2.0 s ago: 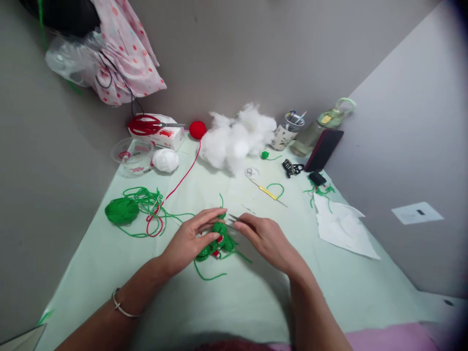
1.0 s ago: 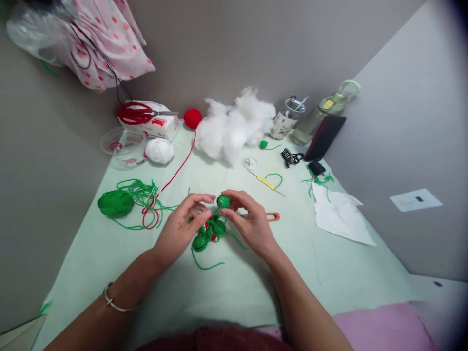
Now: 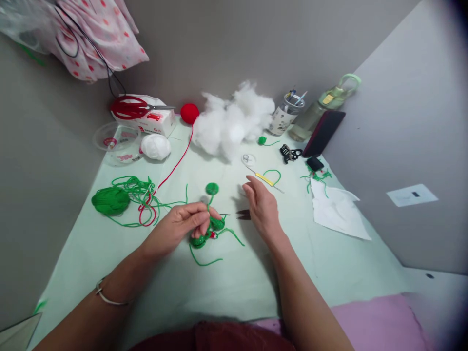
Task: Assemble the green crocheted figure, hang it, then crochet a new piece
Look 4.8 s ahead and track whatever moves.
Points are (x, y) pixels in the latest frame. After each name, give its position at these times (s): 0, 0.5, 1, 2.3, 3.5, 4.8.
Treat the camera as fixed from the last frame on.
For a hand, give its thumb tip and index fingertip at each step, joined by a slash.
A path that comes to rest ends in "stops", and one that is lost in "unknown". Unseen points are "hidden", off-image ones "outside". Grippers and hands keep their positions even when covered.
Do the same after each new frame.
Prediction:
small green crocheted ball with yarn tail: (212, 189) (207, 196) (201, 203) hidden hidden hidden
left hand: (212, 211)/(218, 220) (198, 195)/(204, 207) (221, 221)/(223, 234) (209, 213)/(220, 198) (209, 215)/(222, 196) (205, 209)/(214, 191)
right hand: (245, 188)/(242, 181) (248, 199)/(242, 204) (218, 204)/(219, 209) (219, 207)/(219, 211) (219, 210)/(215, 213) (223, 207)/(220, 213)

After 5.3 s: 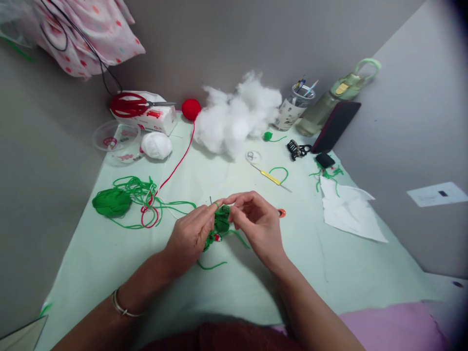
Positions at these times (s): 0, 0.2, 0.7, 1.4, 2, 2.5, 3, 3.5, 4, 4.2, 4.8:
metal yarn needle: (229, 205) (222, 205) (219, 208) (217, 210) (217, 208) (219, 208) (222, 205) (218, 207) (213, 209) (213, 210) (216, 207)
left hand: (213, 216)/(227, 201) (212, 217)/(225, 198) (211, 216)/(224, 199) (212, 216)/(224, 198) (212, 213)/(222, 197) (205, 216)/(226, 198) (203, 216)/(226, 198) (203, 210)/(221, 201) (207, 209)/(207, 211) (206, 209)/(205, 214) (202, 209)/(198, 211)
right hand: (230, 207)/(235, 211) (226, 210)/(225, 209) (221, 213)/(221, 218) (218, 211)/(218, 219) (218, 210)/(218, 216) (219, 209)/(219, 216) (221, 207)/(221, 215) (219, 208)/(219, 216) (216, 214)/(213, 220) (217, 215)/(213, 226) (222, 211)/(217, 211)

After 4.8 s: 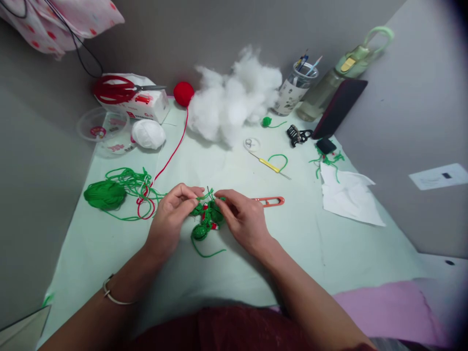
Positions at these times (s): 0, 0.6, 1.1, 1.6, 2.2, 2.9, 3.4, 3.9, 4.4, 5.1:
small green crocheted ball with yarn tail: hidden hidden (224, 203) (232, 200) (216, 200) (224, 198) (231, 197) (234, 197) (232, 198) (235, 200)
green, red and white crocheted figure: (207, 218) (207, 218) (207, 218) (208, 220) (204, 214) (208, 206) (212, 201) (215, 203) (211, 208) (211, 213)
metal yarn needle: (214, 197) (216, 197) (237, 192) (268, 172) (223, 193) (231, 187) (237, 182) (244, 177) stops
left hand: (199, 199)/(195, 202) (213, 204)/(210, 185) (215, 203)/(212, 191) (198, 210)/(213, 202) (200, 208)/(206, 206) (210, 202)/(201, 202) (210, 206)/(215, 196) (215, 206)/(217, 204) (214, 203)/(218, 202) (217, 204)/(220, 209)
right hand: (220, 201)/(214, 201) (221, 200)/(216, 202) (235, 194)/(237, 196) (268, 170)/(268, 175) (222, 199)/(227, 203) (213, 207)/(215, 200) (234, 191)/(236, 191) (237, 188)/(241, 188) (235, 188)/(239, 189) (240, 183)/(243, 189)

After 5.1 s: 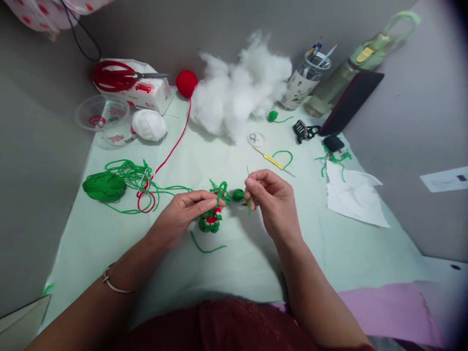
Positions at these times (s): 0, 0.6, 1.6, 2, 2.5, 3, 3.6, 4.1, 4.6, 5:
small green crocheted ball with yarn tail: (238, 196) (227, 198) hidden hidden hidden hidden hidden hidden hidden hidden
metal yarn needle: (248, 173) (233, 185) hidden hidden hidden hidden hidden hidden hidden hidden
left hand: (219, 199)/(222, 204) (219, 198)/(219, 198) (219, 202)/(228, 212) (223, 209)/(222, 214) (224, 210)/(227, 209) (219, 206)/(220, 206) stops
right hand: (244, 178)/(247, 184) (229, 192)/(231, 192) (232, 190)/(232, 191) (231, 191)/(232, 191) (232, 191)/(232, 191) (236, 185)/(238, 184) (223, 194)/(227, 197) stops

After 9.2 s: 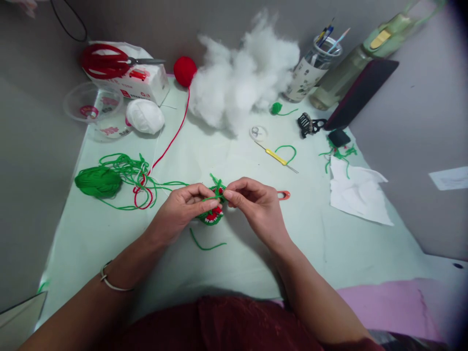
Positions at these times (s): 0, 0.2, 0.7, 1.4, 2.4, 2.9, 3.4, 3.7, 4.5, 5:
small green crocheted ball with yarn tail: hidden hidden hidden hidden (218, 227) (221, 238) (224, 240) (228, 260) (214, 191) (212, 186)
green, red and white crocheted figure: (213, 207) (213, 207) (211, 207) (206, 202) (209, 219) (216, 231) (218, 234) (215, 249) (215, 204) (215, 199)
metal yarn needle: hidden hidden hidden hidden hidden (244, 196) (256, 185) (263, 183) (243, 177) (230, 186)
left hand: (221, 200)/(214, 203) (221, 202)/(214, 203) (221, 202)/(213, 204) (216, 195)/(206, 201) (222, 206)/(219, 209) (235, 220)/(227, 226) (236, 221)/(232, 230) (240, 241)/(229, 250) (214, 184)/(223, 191) (211, 183)/(221, 177)
right hand: (221, 190)/(226, 196) (220, 192)/(225, 197) (219, 193)/(223, 198) (225, 187)/(225, 204) (219, 203)/(217, 204) (248, 174)/(245, 182) (254, 179)/(251, 190) (259, 176)/(258, 185) (259, 170)/(259, 173) (238, 182)/(237, 186)

